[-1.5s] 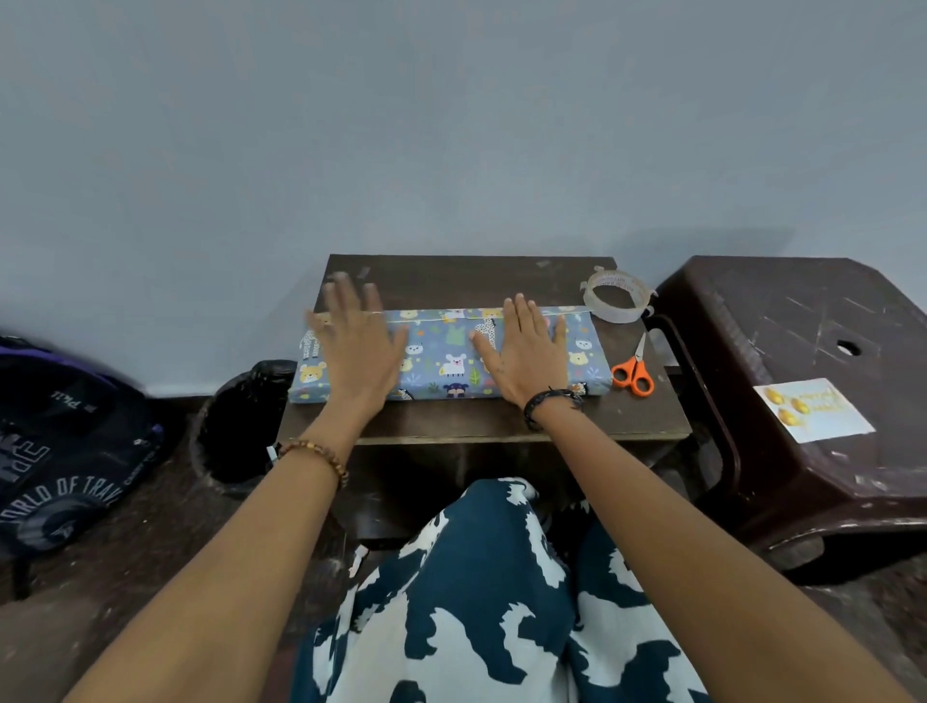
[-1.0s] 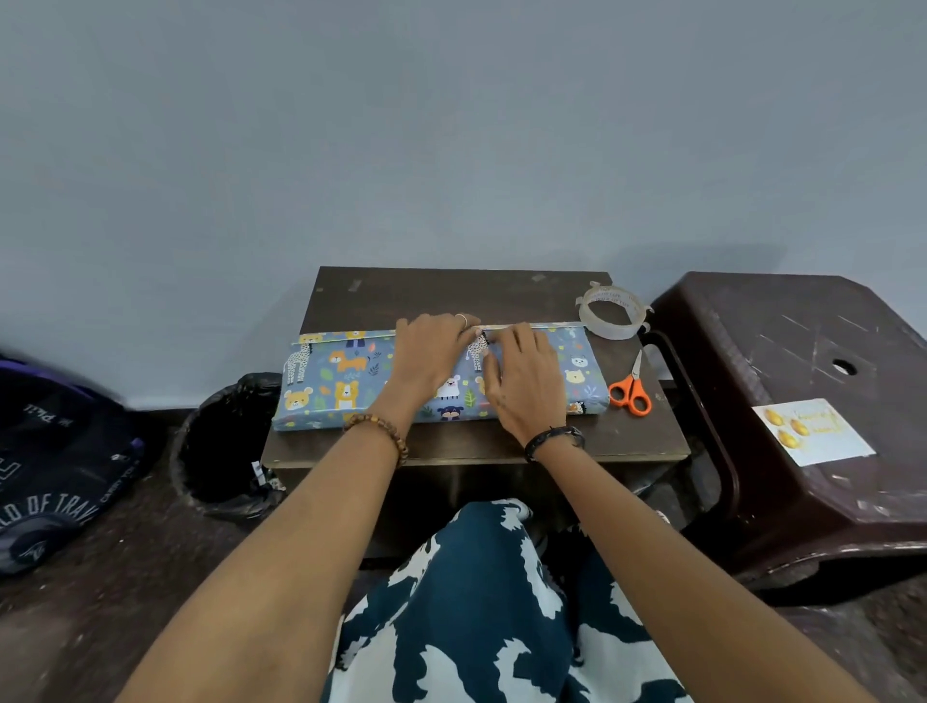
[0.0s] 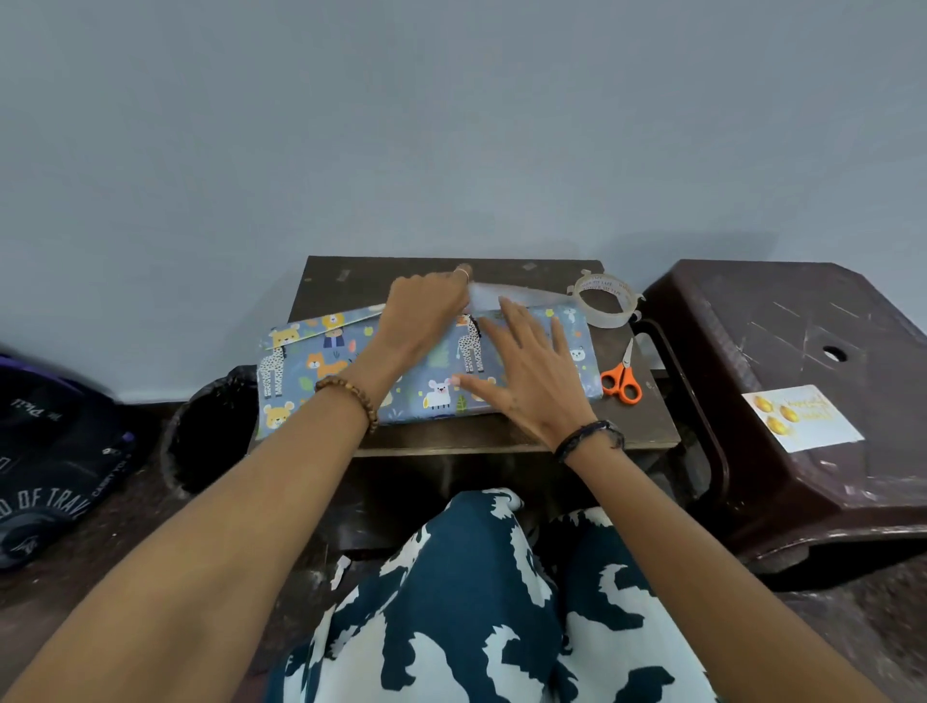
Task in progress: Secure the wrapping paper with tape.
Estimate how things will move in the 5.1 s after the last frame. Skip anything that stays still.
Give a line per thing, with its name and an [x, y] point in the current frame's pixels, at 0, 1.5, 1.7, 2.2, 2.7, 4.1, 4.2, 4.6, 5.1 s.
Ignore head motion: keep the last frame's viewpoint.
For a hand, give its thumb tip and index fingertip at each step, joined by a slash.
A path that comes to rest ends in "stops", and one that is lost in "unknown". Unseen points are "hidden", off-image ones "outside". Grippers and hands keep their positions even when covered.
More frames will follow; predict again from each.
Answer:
left hand: [455, 284]/[454, 273] [453, 345]/[458, 315] [433, 354]/[418, 310] [383, 353]/[369, 311] [460, 354]/[454, 317] stops
right hand: [456, 372]/[477, 313] [468, 346]/[483, 314] [472, 349]/[484, 317] [470, 347]/[482, 314] [476, 343]/[484, 329] [583, 298]/[585, 285] [580, 299]/[586, 280] [591, 295]/[588, 280] [589, 253]/[584, 255]

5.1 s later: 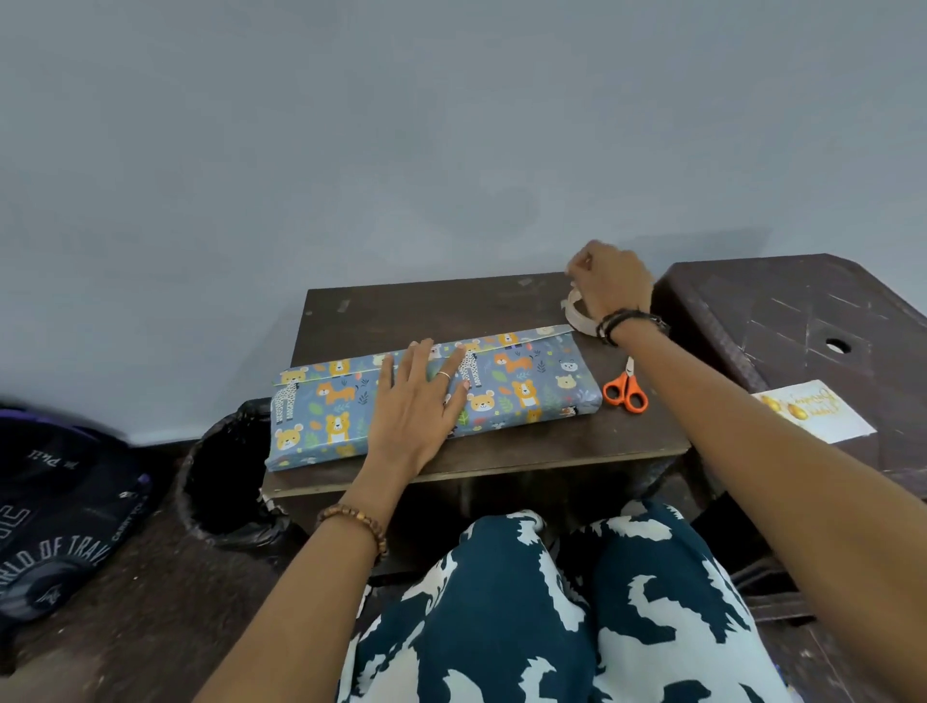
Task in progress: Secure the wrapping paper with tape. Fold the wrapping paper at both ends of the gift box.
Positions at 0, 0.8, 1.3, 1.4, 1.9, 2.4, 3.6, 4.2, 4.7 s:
gift box in blue animal-print wrapping paper: [435, 396] [435, 395] [437, 396] [438, 395] [440, 396] [440, 395] [435, 395] [428, 364] [480, 352]
small piece of clear tape: [571, 280] [425, 350] [424, 351] [425, 352] [430, 353] [437, 347] hidden hidden hidden
left hand: [462, 381]/[455, 342] [437, 383]/[409, 314] [436, 384]/[414, 325] [436, 384]/[416, 327] [436, 382]/[429, 356] [438, 377]/[432, 370] [481, 387]/[452, 342] [441, 409]/[515, 327] [456, 366]/[536, 373]
right hand: [580, 267]/[576, 269] [432, 348]/[431, 350] [428, 352]/[427, 354] [428, 349]/[428, 353] [427, 344]/[434, 327] [440, 334]/[435, 320] [471, 364]/[473, 313] [558, 355]/[540, 328] [519, 389]/[531, 367]

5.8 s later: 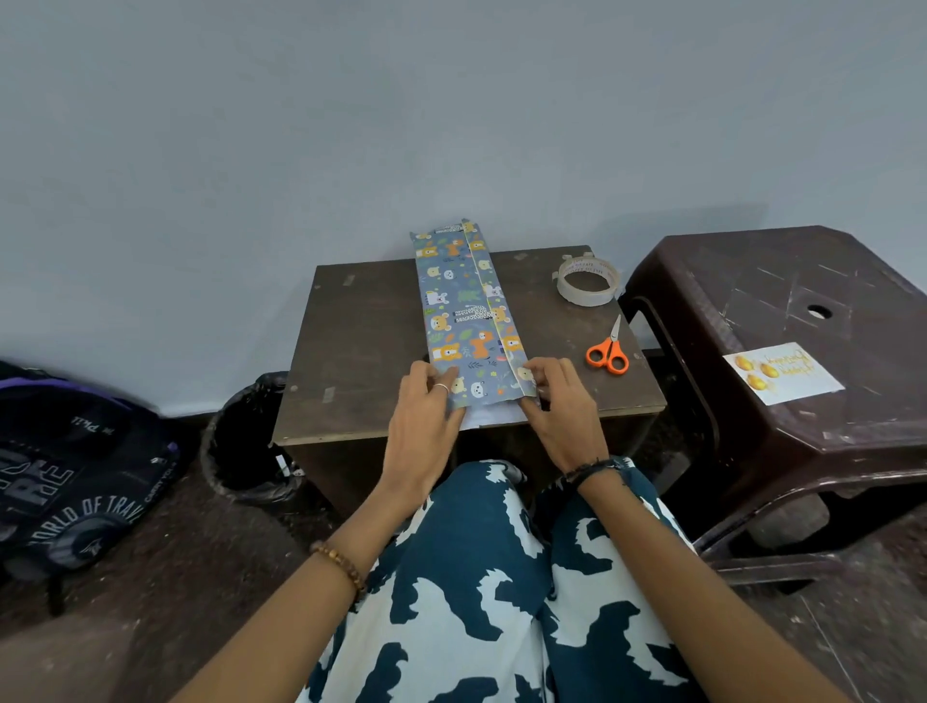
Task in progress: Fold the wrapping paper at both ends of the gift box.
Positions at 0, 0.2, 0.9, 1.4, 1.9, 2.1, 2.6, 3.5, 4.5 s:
left hand: [459, 397]/[451, 365] [452, 400]/[443, 362] [429, 404]/[444, 371] [437, 401]/[443, 382] [442, 400]/[444, 378] [442, 397]/[444, 375] [441, 399]/[445, 375] [445, 399]/[443, 399] [448, 401]/[461, 394]
right hand: [517, 390]/[522, 369] [520, 390]/[522, 370] [552, 410]/[518, 371] [528, 395]/[515, 369] [528, 386]/[517, 368] [542, 392]/[515, 368] [526, 389]/[516, 369] [530, 383]/[516, 384] [527, 375]/[514, 353]

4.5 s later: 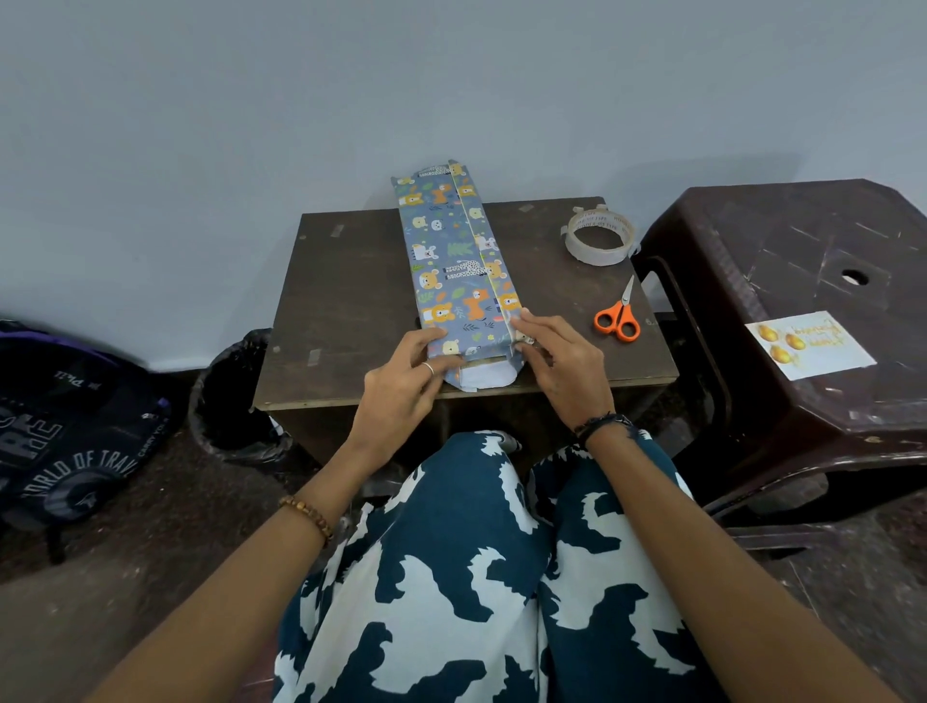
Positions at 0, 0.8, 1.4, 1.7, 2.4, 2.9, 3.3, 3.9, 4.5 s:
left hand: [442, 367]/[457, 360] [461, 396]/[448, 367] [452, 365]/[448, 359] [450, 364]/[444, 358] [505, 350]/[493, 295] [507, 345]/[497, 294] [506, 347]/[493, 304] [506, 343]/[496, 298] [506, 343]/[497, 308]
right hand: [529, 341]/[516, 317] [531, 346]/[518, 346] [518, 375]/[513, 350] [516, 353]/[516, 356] [522, 343]/[518, 345] [519, 350]/[521, 310] [522, 342]/[530, 303] [539, 341]/[536, 301] [525, 342]/[528, 304]

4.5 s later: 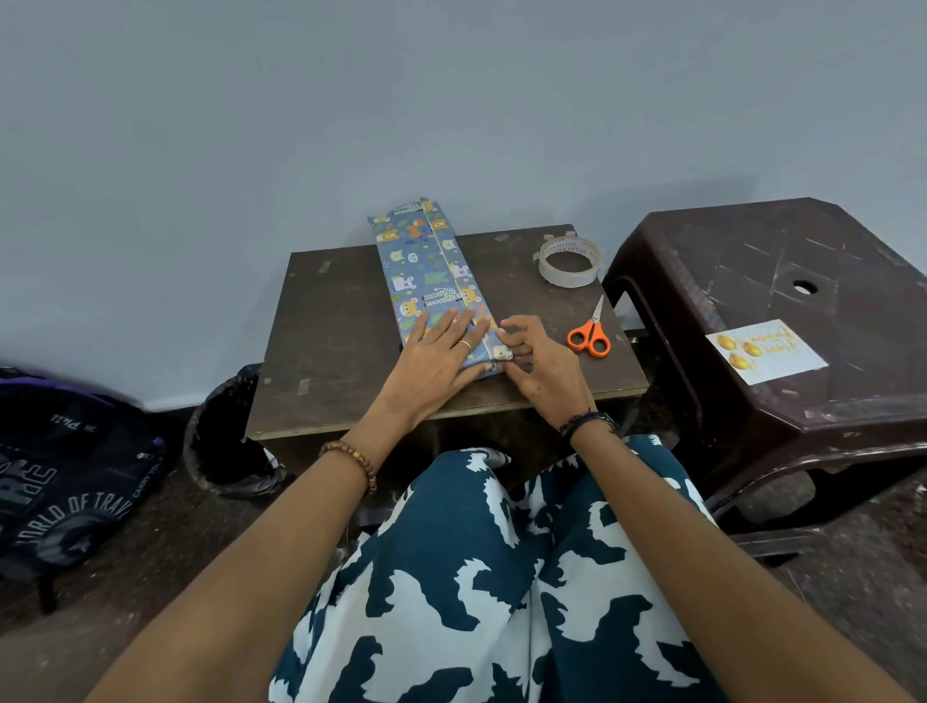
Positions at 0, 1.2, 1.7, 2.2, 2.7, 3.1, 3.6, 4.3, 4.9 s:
roll of clear tape: [569, 261] [556, 275] [558, 281] stops
small piece of clear tape: hidden hidden hidden [527, 294] [499, 367] stops
left hand: [484, 364]/[476, 332] [484, 357]/[478, 319] [485, 357]/[478, 319] [484, 359]/[478, 324] [489, 359]/[483, 317] stops
right hand: [502, 362]/[502, 326] [553, 292]/[553, 260] [543, 307]/[547, 298] [532, 318]/[539, 316] [502, 371]/[506, 365] [499, 372]/[501, 368] [500, 363]/[502, 365] [500, 361]/[506, 364] [502, 359]/[518, 339]

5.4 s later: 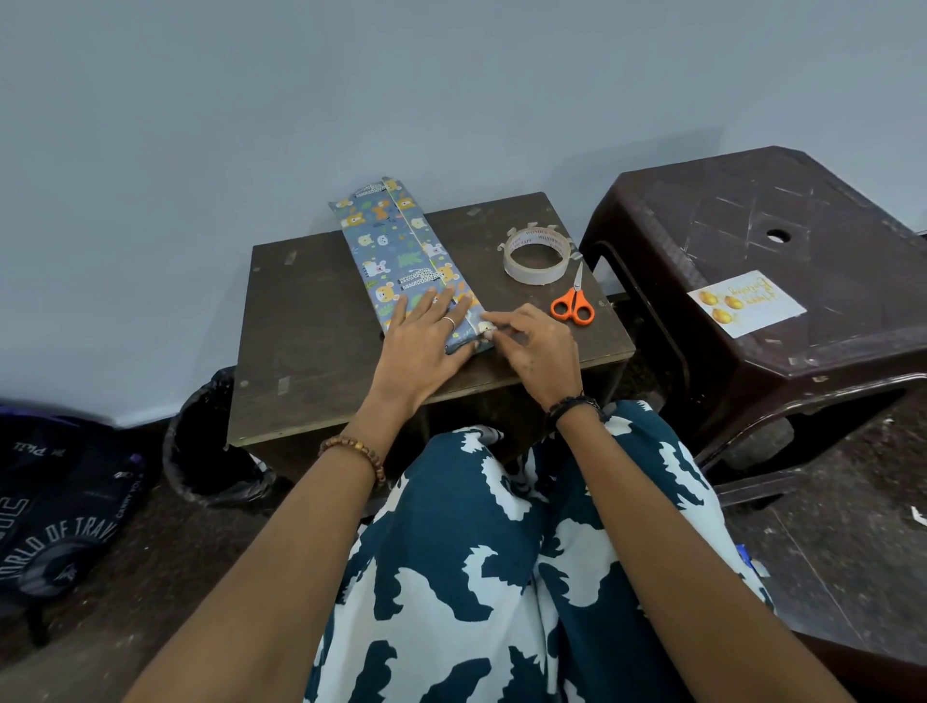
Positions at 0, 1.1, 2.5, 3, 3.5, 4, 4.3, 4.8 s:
roll of clear tape: [536, 255] [512, 254] stops
small piece of clear tape: hidden hidden [502, 271] [422, 329] [419, 347] [414, 366] [407, 370] [399, 367]
left hand: [478, 338]/[463, 298] [472, 336]/[462, 301] [479, 346]/[464, 288] [424, 398]/[411, 356] [412, 375]/[411, 364] [408, 375]/[399, 374] [404, 368]/[393, 346] [393, 367]/[384, 358]
right hand: [491, 329]/[484, 316] [510, 276]/[503, 263] [508, 263]/[515, 268] [428, 324]/[428, 323] [427, 343]/[426, 340] [424, 368]/[415, 357] [417, 366]/[414, 366] [412, 356]/[411, 359]

